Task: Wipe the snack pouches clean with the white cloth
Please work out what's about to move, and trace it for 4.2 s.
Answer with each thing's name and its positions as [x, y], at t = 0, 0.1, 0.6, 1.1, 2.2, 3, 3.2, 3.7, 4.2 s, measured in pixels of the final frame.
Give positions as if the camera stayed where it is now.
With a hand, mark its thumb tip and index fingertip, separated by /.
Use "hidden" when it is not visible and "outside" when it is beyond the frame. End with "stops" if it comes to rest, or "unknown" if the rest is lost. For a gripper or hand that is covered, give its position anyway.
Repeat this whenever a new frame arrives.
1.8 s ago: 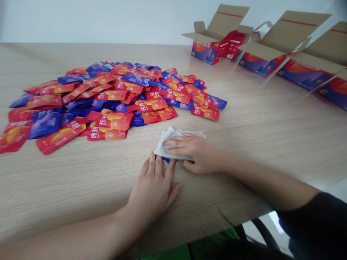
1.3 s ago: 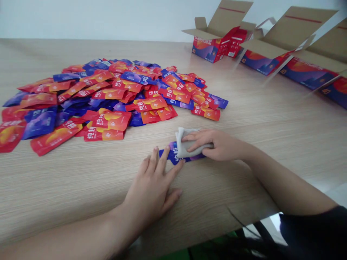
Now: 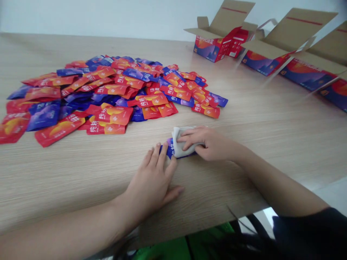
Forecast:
white cloth: [188, 142] [184, 142] [191, 143] [192, 144] [202, 143] [201, 142] [182, 148] [190, 143] [202, 134]
blue snack pouch: [175, 147] [169, 149] [182, 149] [185, 150] [187, 151] [186, 151] [167, 154] [182, 152] [185, 152]
right hand: [199, 147]/[185, 154] [198, 148]/[184, 155] [202, 148]/[191, 158] [201, 148]/[190, 157] [209, 148]/[197, 156] [209, 147]/[199, 155] [200, 153]/[191, 163] [202, 148]/[193, 156] [209, 142]/[194, 143]

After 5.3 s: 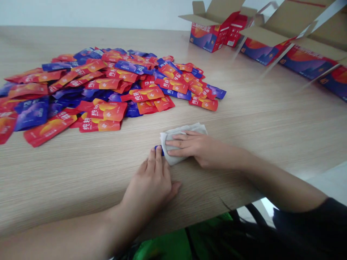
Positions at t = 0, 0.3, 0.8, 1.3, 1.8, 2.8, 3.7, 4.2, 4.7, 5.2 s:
white cloth: [182, 143] [194, 142] [182, 145] [179, 146] [191, 146] [191, 145] [184, 145] [199, 143] [192, 143] [180, 143]
blue snack pouch: [162, 150] [183, 148] [164, 153] [159, 155] [176, 153] [177, 152] [168, 153] [180, 151] [178, 151] [155, 152]
left hand: [174, 180]/[165, 159] [174, 179]/[170, 157] [174, 178]/[167, 160] [172, 173]/[164, 160] [168, 166]/[165, 158] [169, 164]/[164, 158] [166, 162]/[163, 157] [168, 164]/[164, 156] [169, 165]/[165, 157] [163, 164]/[163, 158]
right hand: [195, 151]/[170, 154] [205, 147]/[177, 154] [201, 153]/[174, 162] [201, 155]/[172, 167] [209, 153]/[180, 167] [211, 152]/[184, 167] [205, 152]/[179, 164] [211, 152]/[181, 163] [204, 153]/[176, 162] [191, 156]/[164, 158]

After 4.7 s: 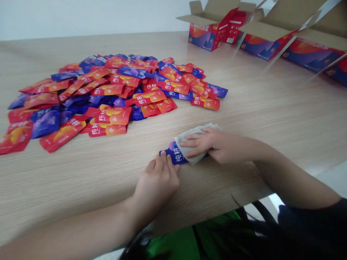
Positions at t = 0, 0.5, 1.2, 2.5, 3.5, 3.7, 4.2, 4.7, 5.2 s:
white cloth: [195, 142] [183, 143] [192, 137] [206, 140] [195, 120] [190, 124] [200, 112] [193, 121] [189, 128]
blue snack pouch: [182, 151] [159, 153] [179, 147] [185, 149] [182, 132] [177, 134] [185, 121] [181, 129] [183, 128]
left hand: [174, 165]/[169, 158] [168, 164]/[168, 158] [172, 161]/[168, 155] [176, 167]/[174, 158] [185, 170]/[181, 146] [186, 166]/[180, 142] [183, 167]/[178, 141] [180, 167]/[177, 143] [180, 167]/[176, 144]
right hand: [207, 152]/[180, 162] [195, 155]/[169, 159] [202, 146]/[177, 153] [203, 150]/[185, 142] [185, 132]/[176, 121] [182, 128]/[173, 117] [185, 125]/[178, 114] [185, 128]/[176, 117] [182, 133]/[174, 120]

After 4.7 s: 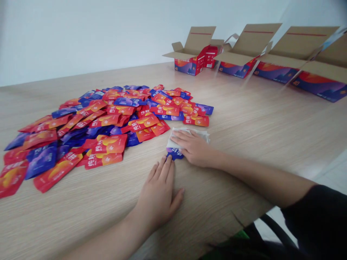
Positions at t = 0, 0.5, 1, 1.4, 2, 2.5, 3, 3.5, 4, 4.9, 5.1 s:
white cloth: [188, 139] [184, 147] [193, 133] [187, 141] [192, 135] [180, 146] [186, 139] [182, 142] [182, 144] [188, 134] [176, 149]
blue snack pouch: [177, 149] [179, 147] [180, 144] [175, 151] [178, 146] [178, 146] [174, 151] [171, 153] [169, 154] [177, 146] [182, 140]
right hand: [181, 148]/[171, 137] [178, 153]/[169, 141] [180, 146]/[175, 134] [176, 151]/[170, 139] [178, 147]/[173, 135] [173, 152]/[166, 140] [174, 151]/[169, 137] [173, 151]/[167, 139] [172, 152]/[166, 140] [175, 148]/[170, 135] [171, 156]/[163, 144]

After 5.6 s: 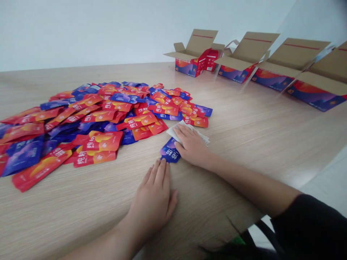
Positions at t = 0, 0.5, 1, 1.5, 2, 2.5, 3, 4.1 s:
white cloth: [187, 134] [174, 150] [184, 135] [180, 142] [177, 143] [182, 137] [180, 140] [181, 140]
blue snack pouch: [174, 147] [180, 140] [173, 147] [167, 154] [166, 154] [170, 150] [169, 152] [168, 153]
right hand: [173, 148]/[169, 134] [168, 156]/[160, 144] [171, 147]/[166, 137] [169, 152]/[163, 140] [168, 153]/[162, 140] [168, 153]/[165, 138] stops

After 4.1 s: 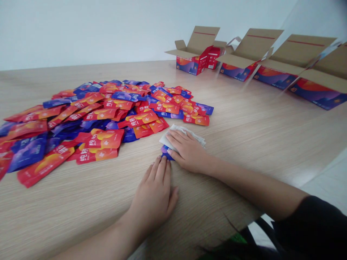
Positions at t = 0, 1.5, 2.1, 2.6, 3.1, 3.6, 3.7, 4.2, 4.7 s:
white cloth: [182, 138] [175, 146] [187, 131] [183, 135] [174, 147] [183, 135] [186, 133] [178, 145] [176, 143]
blue snack pouch: [169, 150] [181, 137] [175, 144] [171, 148] [180, 137] [173, 147] [174, 146] [183, 136] [183, 135]
right hand: [169, 151]/[166, 136] [167, 155]/[161, 143] [173, 143]/[170, 131] [169, 149]/[166, 135] [167, 155]/[160, 144] [172, 147]/[165, 137] [171, 147]/[168, 134] [169, 155]/[163, 142] [171, 152]/[163, 142]

